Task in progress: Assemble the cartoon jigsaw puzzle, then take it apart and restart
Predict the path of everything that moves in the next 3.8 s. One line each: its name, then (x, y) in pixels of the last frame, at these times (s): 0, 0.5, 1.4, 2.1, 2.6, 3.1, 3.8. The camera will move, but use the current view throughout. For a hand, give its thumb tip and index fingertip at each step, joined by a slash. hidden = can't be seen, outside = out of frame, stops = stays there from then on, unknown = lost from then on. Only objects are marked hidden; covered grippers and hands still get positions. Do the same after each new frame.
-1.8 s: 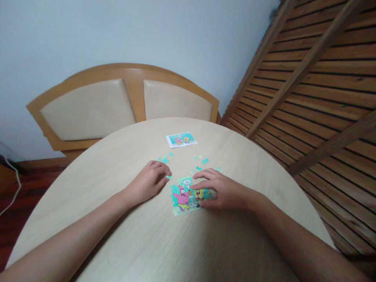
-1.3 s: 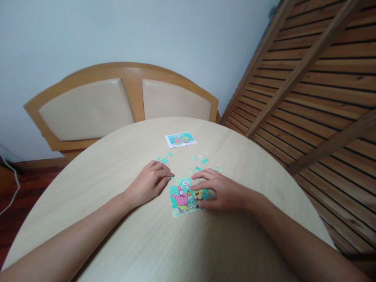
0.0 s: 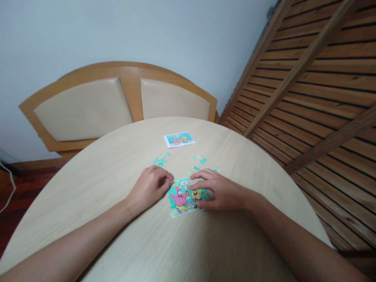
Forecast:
small turquoise puzzle piece: (156, 162) (156, 162) (156, 162) (158, 162) (153, 167) (158, 171) (166, 179)
left hand: (171, 180)/(172, 184) (169, 177)/(169, 182) (170, 181)/(169, 180) (159, 167)/(162, 160) (158, 169)/(159, 169) (162, 174)/(162, 176) (167, 181)/(167, 183)

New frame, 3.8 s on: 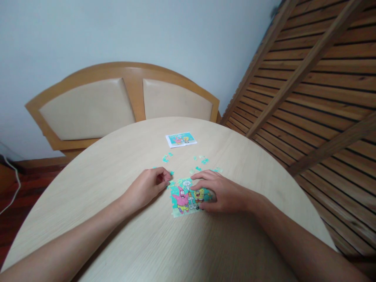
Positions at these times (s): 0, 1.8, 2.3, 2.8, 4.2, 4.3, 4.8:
partly assembled cartoon jigsaw puzzle: (191, 197) (191, 197) (196, 199) (197, 200) (207, 207) stops
pale green puzzle piece: hidden hidden hidden (205, 177) (194, 184) (193, 185) (191, 187)
left hand: (168, 181)/(169, 183) (173, 191)/(168, 196) (175, 192)/(173, 196) (176, 194)/(179, 193) (182, 206)/(190, 198) stops
right hand: (201, 209)/(192, 192) (195, 190)/(191, 179) (197, 175)/(195, 163) (208, 177)/(203, 178) (197, 183)/(194, 184) (196, 185)/(193, 185) (194, 187)/(193, 189)

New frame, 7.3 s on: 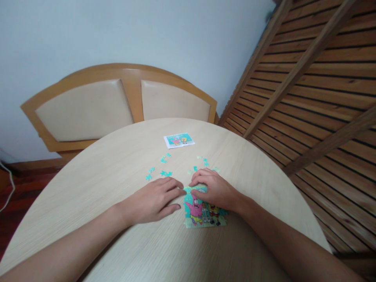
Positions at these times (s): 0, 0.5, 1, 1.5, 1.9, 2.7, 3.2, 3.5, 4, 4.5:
left hand: (181, 207)/(188, 197) (182, 210)/(190, 199) (178, 203)/(185, 199) (176, 198)/(182, 200) (176, 199)/(182, 200) (176, 198)/(183, 200) (176, 199)/(183, 200) (177, 200)/(184, 199) (177, 198)/(183, 199) (175, 197)/(181, 198)
right hand: (192, 192)/(190, 188) (192, 191)/(190, 189) (192, 188)/(190, 189) (192, 188)/(190, 189) (192, 190)/(190, 189) (192, 190)/(190, 189) (194, 186)/(190, 188) (200, 179)/(193, 183) stops

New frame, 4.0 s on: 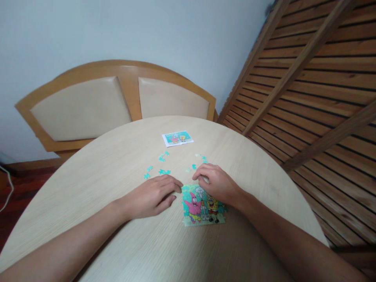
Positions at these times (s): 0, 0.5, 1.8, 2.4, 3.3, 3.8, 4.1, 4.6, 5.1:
pale green puzzle piece: (185, 188) (185, 188) (183, 189) (182, 188) (182, 188) (182, 188) (182, 188) (182, 188) (177, 193)
light turquoise puzzle piece: (164, 157) (164, 157) (164, 157) (164, 157) (164, 157) (158, 156) (157, 158) (156, 161) (167, 171)
left hand: (175, 197)/(182, 197) (174, 195)/(180, 196) (176, 211)/(191, 200) (175, 211)/(190, 201) (154, 163)/(155, 157) (154, 164)/(157, 155) (152, 163)/(158, 158) (154, 163)/(156, 162) (168, 173)/(171, 170)
right hand: (199, 177)/(193, 181) (199, 177)/(193, 181) (191, 194)/(188, 186) (191, 194)/(193, 192) (220, 160)/(218, 161) (220, 162)/(217, 161) (219, 162)/(216, 162) (206, 168)/(203, 167) (190, 201)/(187, 191)

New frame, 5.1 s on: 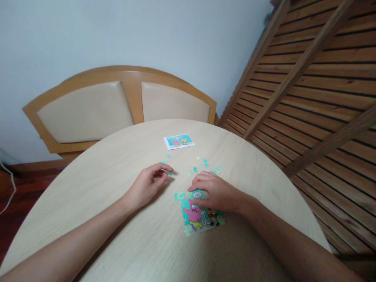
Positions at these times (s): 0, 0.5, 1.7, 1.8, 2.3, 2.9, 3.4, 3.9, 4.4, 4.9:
partly assembled cartoon jigsaw puzzle: (201, 212) (200, 213) (202, 213) (202, 213) (202, 212) (201, 209) (190, 197) (190, 195) (184, 189) (184, 190)
light turquoise puzzle piece: (169, 174) (184, 189) (183, 194) (183, 194) (183, 194) hidden hidden hidden hidden hidden
small teal puzzle piece: hidden hidden hidden hidden hidden (213, 178) (213, 178) (212, 181) (210, 185) (210, 189)
left hand: (170, 175)/(172, 173) (184, 190)/(183, 183) (182, 204)/(181, 204) (182, 204)/(181, 205) (181, 202)/(180, 205) (185, 225)/(194, 217) (176, 207)/(185, 203) (176, 208)/(185, 203) (171, 194)/(179, 194) (171, 195)/(179, 194)
right hand: (191, 204)/(188, 194) (187, 190)/(184, 190) (188, 193)/(185, 193) (188, 194)/(184, 192) (189, 195)/(184, 192) (217, 164)/(213, 163) (220, 165)/(215, 163) (201, 177)/(196, 174) (213, 189)/(203, 185) (213, 192)/(201, 183)

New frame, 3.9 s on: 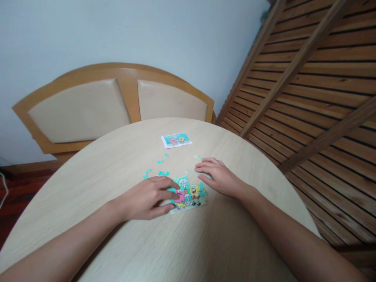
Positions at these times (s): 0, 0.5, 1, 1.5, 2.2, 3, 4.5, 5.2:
partly assembled cartoon jigsaw puzzle: (187, 193) (181, 188) stops
small teal puzzle piece: (209, 180) (207, 184) (207, 187) (206, 191) (206, 198) (207, 209) (206, 189) (203, 189)
left hand: (174, 207)/(183, 202) (169, 193)/(176, 193) (168, 194)/(176, 193) (169, 193)/(176, 193) (170, 197)/(179, 193) (171, 197)/(178, 194) stops
right hand: (198, 176)/(193, 172) (210, 187)/(200, 183) (210, 190)/(199, 182) (207, 196)/(206, 190) (209, 206)/(206, 199) (213, 197)/(206, 205) (208, 195)/(204, 187) (203, 196)/(202, 187)

